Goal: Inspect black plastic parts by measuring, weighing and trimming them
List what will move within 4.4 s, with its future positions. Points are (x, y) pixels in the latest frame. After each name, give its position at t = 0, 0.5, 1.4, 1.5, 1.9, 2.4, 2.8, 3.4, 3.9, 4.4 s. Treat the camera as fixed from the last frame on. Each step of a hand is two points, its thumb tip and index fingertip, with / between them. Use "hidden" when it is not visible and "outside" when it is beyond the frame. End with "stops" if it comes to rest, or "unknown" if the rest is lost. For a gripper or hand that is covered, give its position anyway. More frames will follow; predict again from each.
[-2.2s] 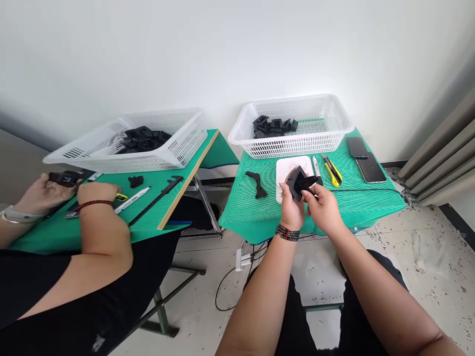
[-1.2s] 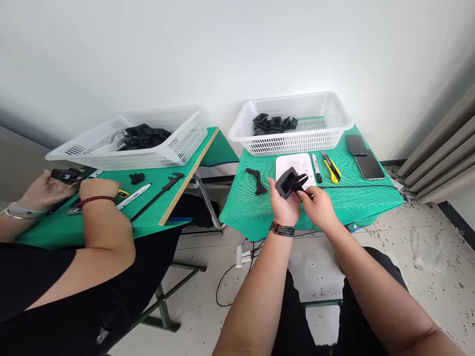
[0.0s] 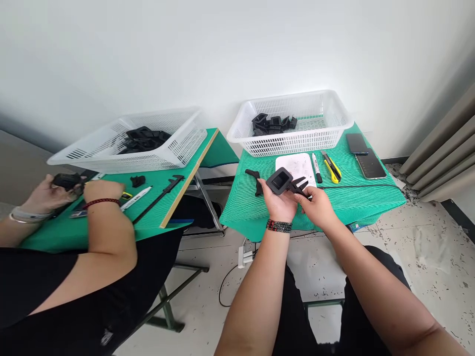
black rectangular hollow plastic part: (280, 181) (282, 180) (282, 181) (281, 181) (287, 189) (288, 203) (285, 201) (288, 197) (286, 197) (285, 205)
black caliper: (301, 191) (302, 189) (301, 198) (298, 206) (295, 226) (292, 234) (289, 238) (288, 230) (289, 229) (287, 238)
left hand: (257, 179)/(283, 173) (261, 177)/(287, 173) (275, 177)/(293, 169) (273, 176)/(292, 170) (276, 179)/(292, 175) (281, 190)/(296, 191) (278, 189)/(295, 191) (281, 182)/(297, 187) (279, 183)/(295, 186) (281, 191)/(296, 193)
right hand: (294, 195)/(303, 201) (296, 191)/(306, 199) (296, 189)/(292, 196) (289, 197)/(289, 203) (284, 216)/(280, 221) (280, 219)/(281, 233) (283, 230)/(278, 235) (281, 215)/(280, 229) (282, 218)/(282, 230) (281, 226)/(284, 239)

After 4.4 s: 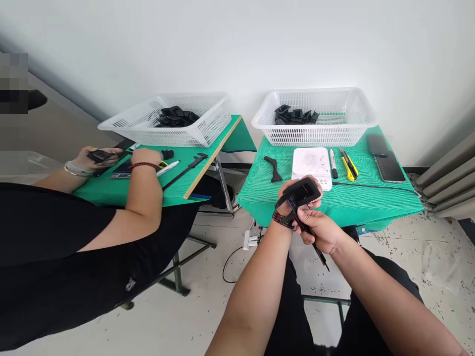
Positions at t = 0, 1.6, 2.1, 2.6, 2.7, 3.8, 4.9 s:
black rectangular hollow plastic part: (302, 192) (299, 166) (303, 171) (302, 171) (301, 171) (300, 172) (285, 166)
black caliper: (301, 222) (296, 197) (299, 199) (299, 198) (299, 198) (299, 199) (320, 173)
left hand: (300, 177)/(313, 182) (293, 165)/(301, 160) (295, 168)/(308, 159) (297, 168)/(309, 159) (297, 168)/(309, 158) (292, 165)/(304, 152) (280, 160)/(286, 159)
right hand: (297, 209)/(296, 224) (295, 190)/(290, 201) (296, 188)/(293, 199) (296, 190)/(293, 198) (296, 190)/(293, 199) (296, 186)/(295, 201) (315, 179)/(318, 189)

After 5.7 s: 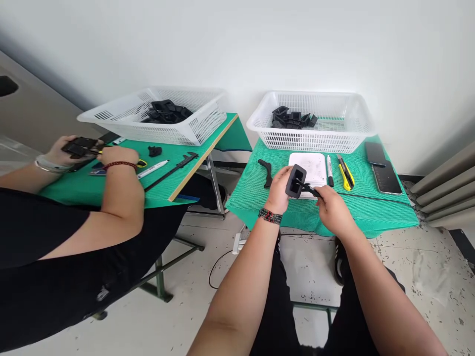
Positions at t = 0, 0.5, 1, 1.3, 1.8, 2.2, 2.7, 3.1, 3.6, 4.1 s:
black rectangular hollow plastic part: (295, 181) (295, 181) (293, 181) (293, 182) (296, 182) (294, 181) (287, 172) (291, 173) (296, 174) (297, 175)
left hand: (296, 167)/(296, 171) (294, 169)/(296, 174) (292, 170)/(294, 175) (294, 170)/(294, 175) (298, 171)/(296, 179) (295, 171)/(295, 177) (275, 163)/(280, 167) (281, 164)/(283, 164) (288, 164)/(289, 164) (286, 167)/(289, 165)
right hand: (320, 200)/(309, 195) (314, 195)/(312, 200) (316, 197)/(307, 199) (315, 196)/(308, 197) (313, 195)/(311, 201) (314, 194)/(309, 196) (314, 192)/(315, 200) (308, 197)/(306, 199) stops

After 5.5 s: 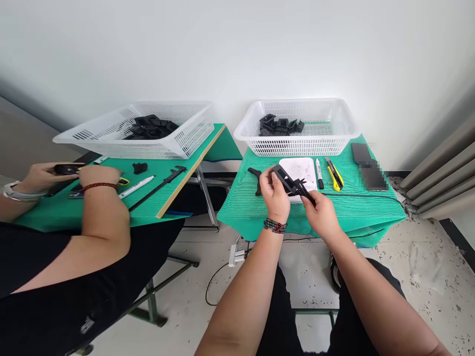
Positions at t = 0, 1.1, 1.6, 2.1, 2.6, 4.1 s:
black rectangular hollow plastic part: (283, 179) (283, 183) (283, 195) (287, 192) (286, 188) (300, 188)
black caliper: (304, 191) (304, 194) (305, 205) (306, 205) (304, 200) (314, 197)
left hand: (274, 174)/(276, 170) (276, 177)/(277, 173) (273, 188)/(274, 181) (283, 187)/(284, 179) (282, 181)/(282, 175) (294, 187)/(291, 175)
right hand: (303, 198)/(307, 206) (302, 199)/(308, 209) (300, 208)/(313, 220) (302, 211)/(307, 220) (299, 201)/(301, 212) (312, 185)/(317, 205)

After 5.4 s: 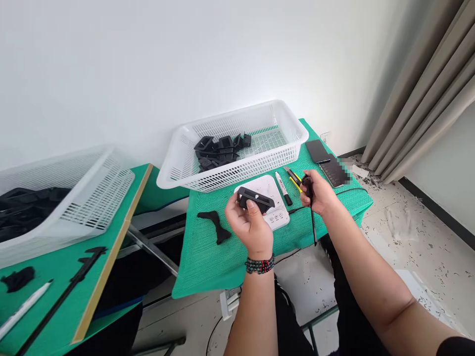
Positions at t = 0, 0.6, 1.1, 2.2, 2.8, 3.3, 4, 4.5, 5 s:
black rectangular hollow plastic part: (254, 200) (249, 190) (258, 188) (258, 189) (251, 195) (275, 193) (293, 292) (317, 325) (268, 334)
black caliper: (310, 198) (315, 187) (305, 180) (313, 181) stops
left hand: (249, 203)/(237, 193) (237, 192)/(233, 184) (246, 188)/(245, 181) (246, 191)/(241, 182) (237, 197)/(233, 186) (223, 214)/(213, 208) (279, 284)/(281, 236) (286, 317)/(290, 278) (251, 318)/(253, 307)
right hand: (303, 169)/(307, 179) (297, 166)/(302, 162) (300, 169)/(300, 154) (253, 191)/(249, 187) (254, 183)/(246, 185) (279, 181)/(276, 185) (295, 249)/(284, 261) (312, 295)/(315, 308) (336, 181)/(338, 166)

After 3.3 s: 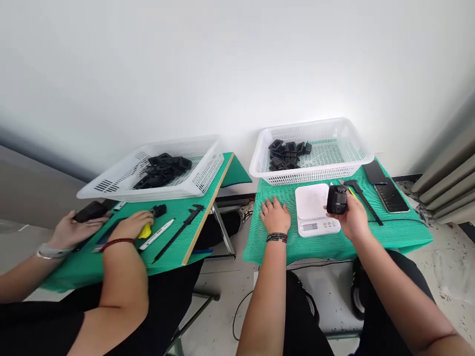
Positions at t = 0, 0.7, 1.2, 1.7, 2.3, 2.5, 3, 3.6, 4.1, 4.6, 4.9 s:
black rectangular hollow plastic part: (337, 200) (363, 284) (374, 321) (312, 315) (305, 298) (304, 294) (301, 298) (290, 310) (296, 303) (314, 296) (310, 305)
left hand: (284, 204)/(275, 197) (358, 272)/(358, 237) (355, 301)/(348, 275) (302, 296)/(300, 288) (291, 285)/(292, 276) (291, 283)/(292, 274) (286, 288)/(288, 279) (274, 302)/(276, 290) (281, 291)/(282, 284) (300, 278)/(298, 272) (296, 284)/(295, 279)
right hand: (344, 190)/(337, 193) (369, 251)/(351, 258) (375, 295)/(368, 309) (394, 203)/(396, 189) (404, 200)/(403, 193) (403, 201)/(402, 191) (396, 190)/(403, 174) (378, 176)/(377, 160) (402, 189)/(392, 184) (394, 191)/(389, 175) (380, 183)/(373, 168)

